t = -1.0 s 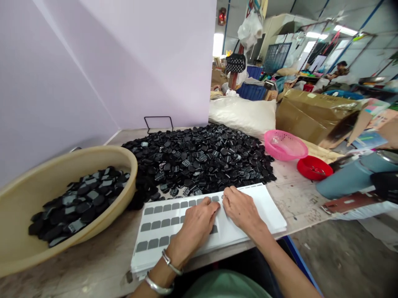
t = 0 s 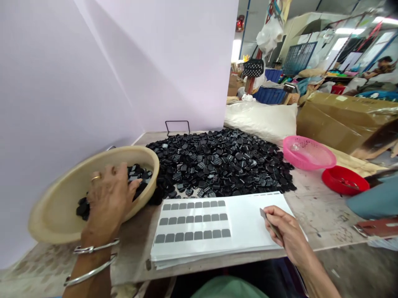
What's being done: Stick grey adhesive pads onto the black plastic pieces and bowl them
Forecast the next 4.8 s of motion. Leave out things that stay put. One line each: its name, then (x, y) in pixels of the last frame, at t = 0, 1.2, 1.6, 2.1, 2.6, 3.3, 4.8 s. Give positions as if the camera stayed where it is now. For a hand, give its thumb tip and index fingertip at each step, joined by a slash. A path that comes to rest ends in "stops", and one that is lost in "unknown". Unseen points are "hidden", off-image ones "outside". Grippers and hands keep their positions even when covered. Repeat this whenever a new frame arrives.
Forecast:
small metal blade tool: (274, 228) (242, 226) (240, 228) (242, 230) (238, 229) (228, 216) (240, 257)
grey adhesive pad: (262, 213) (234, 224) (232, 227) (234, 228) hidden hidden hidden
black plastic piece: hidden (232, 230) (232, 229) (234, 229) (226, 227) (212, 205) hidden
grey adhesive pad: (223, 217) (223, 217) (223, 217) (223, 217) (223, 217) (223, 217) (235, 266)
left hand: (141, 175)/(133, 169) (242, 240)/(230, 224) (241, 242)/(231, 223) (243, 242)/(234, 224) (226, 218)/(222, 222) (220, 206)/(220, 208) (232, 224)/(235, 224)
right hand: (265, 212)/(263, 213) (248, 230)/(240, 225) (247, 233)/(237, 228) (248, 234)/(239, 229) (248, 231)/(239, 230) (232, 217)/(230, 220) (244, 261)/(229, 232)

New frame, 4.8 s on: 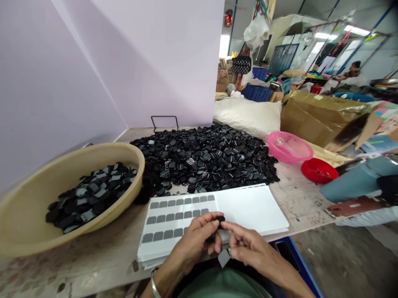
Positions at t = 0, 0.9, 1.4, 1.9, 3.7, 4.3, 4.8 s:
small metal blade tool: (229, 248) (231, 221) (232, 221) (231, 224) (234, 223) (236, 221) (227, 255)
grey adhesive pad: (224, 257) (224, 220) (224, 221) (224, 223) hidden hidden hidden
grey adhesive pad: hidden hidden hidden hidden (228, 224) (232, 222) (221, 263)
black plastic piece: hidden hidden hidden hidden hidden (173, 180) (219, 227)
left hand: (221, 218)/(224, 217) (230, 232)/(225, 218) stops
right hand: (232, 251)/(219, 225) (238, 224)/(228, 219) (237, 223)/(229, 220) (236, 226)/(226, 221) (234, 222)/(233, 227) (237, 221)/(233, 221) (230, 253)/(216, 233)

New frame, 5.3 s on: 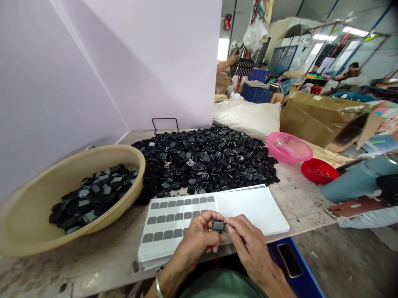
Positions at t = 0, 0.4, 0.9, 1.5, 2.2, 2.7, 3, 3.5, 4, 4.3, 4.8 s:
small metal blade tool: (226, 225) (226, 227) (226, 215) (232, 215) (239, 215) (238, 221) (221, 254) (229, 261) (234, 224) (231, 225) (231, 226)
grey adhesive pad: (211, 199) (211, 199) (211, 199) (211, 199) (235, 216) (233, 223) (216, 264) (226, 274) (225, 225) stops
black plastic piece: hidden hidden hidden hidden hidden (172, 186) (215, 227) (219, 236) (220, 226) stops
left hand: (227, 239)/(224, 221) (226, 238)/(225, 221) (207, 211)/(209, 214) (208, 219)/(214, 223) (177, 187)/(180, 186) (185, 190)/(180, 188) (219, 244)/(217, 230) (230, 251)/(224, 234) (226, 236)/(223, 221) stops
right hand: (233, 229)/(222, 222) (232, 230)/(221, 224) (232, 217)/(225, 217) (219, 198)/(218, 204) (240, 214)/(239, 217) (238, 222)/(234, 221) (226, 255)/(211, 233) (234, 266)/(219, 237) (238, 228)/(230, 222) (238, 229)/(228, 223) (237, 229)/(226, 223)

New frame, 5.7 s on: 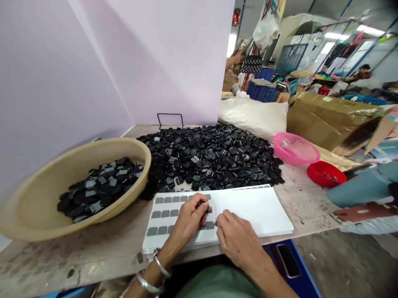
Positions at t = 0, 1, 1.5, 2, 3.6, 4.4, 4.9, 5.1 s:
small metal blade tool: (216, 223) (223, 221) (222, 221) (222, 221) hidden hidden (250, 224) (246, 225)
grey adhesive pad: (210, 225) (218, 223) (217, 223) (216, 222) hidden (218, 240) (242, 221) (238, 223)
black plastic piece: hidden hidden hidden (196, 172) hidden (214, 217) (241, 223) (238, 224)
left hand: (209, 203)/(210, 208) (137, 180)/(139, 174) (166, 180)/(161, 179) (198, 177)/(198, 167) unknown

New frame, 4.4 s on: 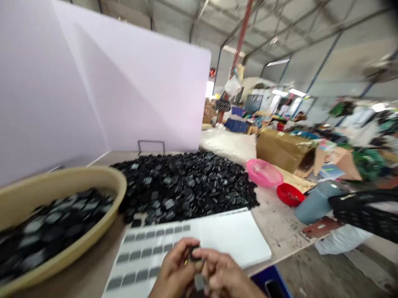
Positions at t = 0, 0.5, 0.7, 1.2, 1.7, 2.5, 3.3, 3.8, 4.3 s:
small metal blade tool: hidden (232, 255) (229, 257) (223, 258) (218, 245) hidden (218, 241) (220, 282) (213, 248)
grey adhesive pad: (200, 282) (224, 253) (220, 255) (215, 255) hidden hidden hidden hidden hidden
black plastic piece: (195, 252) (223, 255) (220, 257) (215, 256) hidden hidden hidden hidden hidden
grey adhesive pad: (186, 228) (186, 228) (186, 228) (186, 228) (186, 228) (186, 228) (212, 241) (211, 274) (206, 247)
black plastic piece: hidden hidden hidden hidden hidden hidden (176, 217) (203, 261) (196, 253)
left hand: (209, 264)/(203, 249) (231, 267)/(226, 251) (227, 268)/(224, 250) (222, 269)/(219, 249) (198, 237)/(197, 241) (191, 259)/(199, 263) (183, 222)/(179, 221) (208, 271)/(204, 260) (202, 263)/(200, 247)
right hand: (205, 285)/(190, 259) (239, 261)/(227, 249) (236, 263)/(223, 250) (231, 262)/(218, 253) (227, 250)/(217, 244) (196, 227)/(195, 231) (218, 240)/(211, 233) (212, 271)/(196, 259) (217, 249)/(209, 242)

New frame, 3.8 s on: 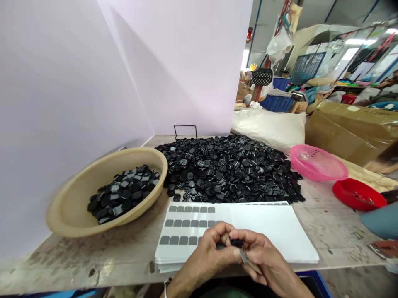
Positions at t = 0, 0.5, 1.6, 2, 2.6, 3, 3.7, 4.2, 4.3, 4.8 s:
small metal blade tool: (252, 266) (246, 233) (240, 236) (241, 239) (241, 231) (226, 223) (236, 229) stops
grey adhesive pad: (243, 256) (238, 230) (232, 235) (232, 237) hidden hidden hidden hidden hidden hidden
black plastic piece: (236, 243) (228, 233) (231, 236) (232, 238) (202, 212) (210, 213) hidden hidden hidden hidden
grey adhesive pad: (211, 223) (211, 223) (211, 223) (211, 223) (211, 223) (211, 223) (231, 230) (232, 228) stops
left hand: (241, 253)/(236, 241) (234, 244)/(233, 228) (235, 247)/(234, 230) (236, 249)/(234, 231) (214, 213)/(214, 213) (218, 214)/(219, 215) (154, 168)/(152, 163) (188, 198)/(187, 197) (189, 197)/(186, 195) (192, 190)/(194, 188)
right hand: (245, 254)/(228, 238) (250, 235)/(241, 226) (247, 242)/(236, 233) (248, 244)/(236, 235) (247, 233)/(242, 235) (232, 226)/(229, 228) (239, 229)/(237, 235) unknown

